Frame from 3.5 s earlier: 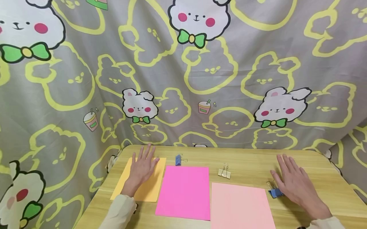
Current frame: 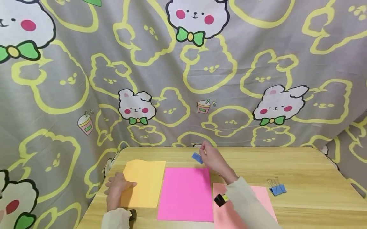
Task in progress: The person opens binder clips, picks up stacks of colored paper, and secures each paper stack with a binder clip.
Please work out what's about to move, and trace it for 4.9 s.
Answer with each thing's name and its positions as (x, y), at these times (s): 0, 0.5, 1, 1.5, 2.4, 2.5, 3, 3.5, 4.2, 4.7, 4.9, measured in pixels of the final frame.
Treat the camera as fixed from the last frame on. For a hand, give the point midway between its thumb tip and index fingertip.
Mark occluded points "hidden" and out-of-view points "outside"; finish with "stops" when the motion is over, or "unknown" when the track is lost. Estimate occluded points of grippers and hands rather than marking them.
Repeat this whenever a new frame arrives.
yellow paper stack: (141, 183) (141, 182) (141, 181) (141, 182) (134, 161) (132, 159) (137, 154) (138, 152) (140, 154) (147, 154) (153, 155)
blue binder clip: (197, 158) (228, 167) (254, 164) (271, 164) (273, 162) (273, 161) (278, 158) (280, 161) (277, 162) (275, 160) (271, 158)
left hand: (126, 182) (126, 182) (126, 180) (126, 179) (117, 165) (117, 164) (125, 161) (128, 162) (130, 162) (136, 161) (141, 161)
right hand: (201, 151) (228, 164) (256, 160) (275, 159) (280, 157) (281, 157) (286, 155) (287, 157) (286, 161) (282, 160) (279, 159)

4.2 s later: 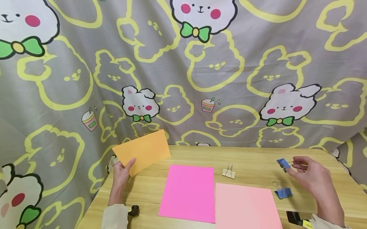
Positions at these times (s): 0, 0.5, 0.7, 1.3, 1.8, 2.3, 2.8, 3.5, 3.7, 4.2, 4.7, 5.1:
yellow paper stack: (143, 152) (150, 152) (156, 154) (170, 152) (180, 152) (186, 151) (189, 153) (196, 156) (197, 157) (199, 158) stops
blue binder clip: (284, 165) (281, 163) (277, 160) (269, 155) (264, 153) (253, 153) (242, 156) (237, 157) (234, 159) stops
left hand: (133, 160) (139, 159) (144, 159) (156, 155) (167, 153) (174, 153) (177, 155) (183, 158) (184, 158) stops
right hand: (293, 164) (289, 163) (286, 162) (279, 158) (273, 156) (263, 154) (251, 156) (245, 158) (243, 158) stops

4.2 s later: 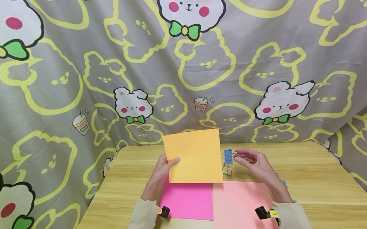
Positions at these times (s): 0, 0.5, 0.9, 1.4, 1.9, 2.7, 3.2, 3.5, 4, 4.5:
yellow paper stack: (194, 156) (194, 157) (195, 157) (196, 158) (196, 159) (198, 160) (199, 160) (198, 160) (200, 159) (205, 177)
left hand: (181, 158) (181, 158) (182, 158) (182, 159) (183, 160) (185, 160) (185, 161) (185, 161) (186, 161) (180, 166)

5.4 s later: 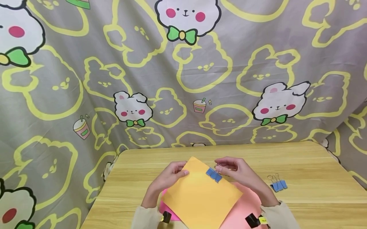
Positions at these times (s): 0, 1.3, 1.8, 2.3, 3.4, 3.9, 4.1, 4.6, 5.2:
yellow paper stack: (202, 197) (136, 184) (138, 185) (137, 187) (134, 188) stops
blue binder clip: (214, 175) (139, 161) (141, 164) stops
cream binder clip: (228, 171) (228, 171) (225, 173) (231, 169) (239, 166) (240, 164) (243, 164) (248, 168) (255, 168)
hot pink paper stack: (167, 207) (167, 207) (167, 207) (167, 207) (167, 207) (167, 207) (167, 207) (167, 207) (190, 198)
left hand: (192, 172) (118, 171) (121, 175) (120, 176) (137, 165) (173, 169) (180, 171) (186, 176) (185, 182)
right hand: (218, 166) (227, 164) (228, 167) (233, 164) (239, 167) (242, 165) (245, 164) (250, 167) (257, 167)

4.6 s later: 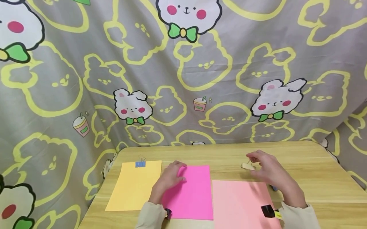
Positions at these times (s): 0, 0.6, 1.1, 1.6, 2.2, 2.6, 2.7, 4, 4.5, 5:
hot pink paper stack: (187, 191) (189, 195) (189, 196) (187, 197) (176, 172) (179, 151) (180, 151) (182, 151) (183, 151) (186, 155)
left hand: (186, 174) (184, 180) (185, 181) (181, 183) (163, 166) (168, 156) (170, 156) (172, 157) (172, 158) (175, 159)
right hand: (250, 166) (257, 165) stops

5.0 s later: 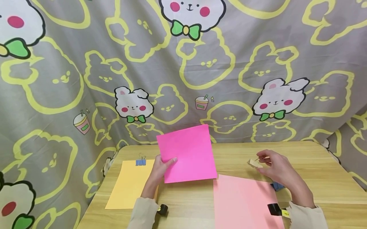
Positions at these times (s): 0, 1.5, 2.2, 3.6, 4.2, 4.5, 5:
cream binder clip: (255, 163) (246, 155) (242, 156) (233, 156) (231, 157) (230, 158) (228, 159)
hot pink paper stack: (188, 154) (191, 156) (193, 157) (197, 159) stops
left hand: (176, 158) (180, 160) (182, 161) (186, 161) stops
right hand: (259, 164) (252, 155) (249, 158) (241, 157) (240, 157) stops

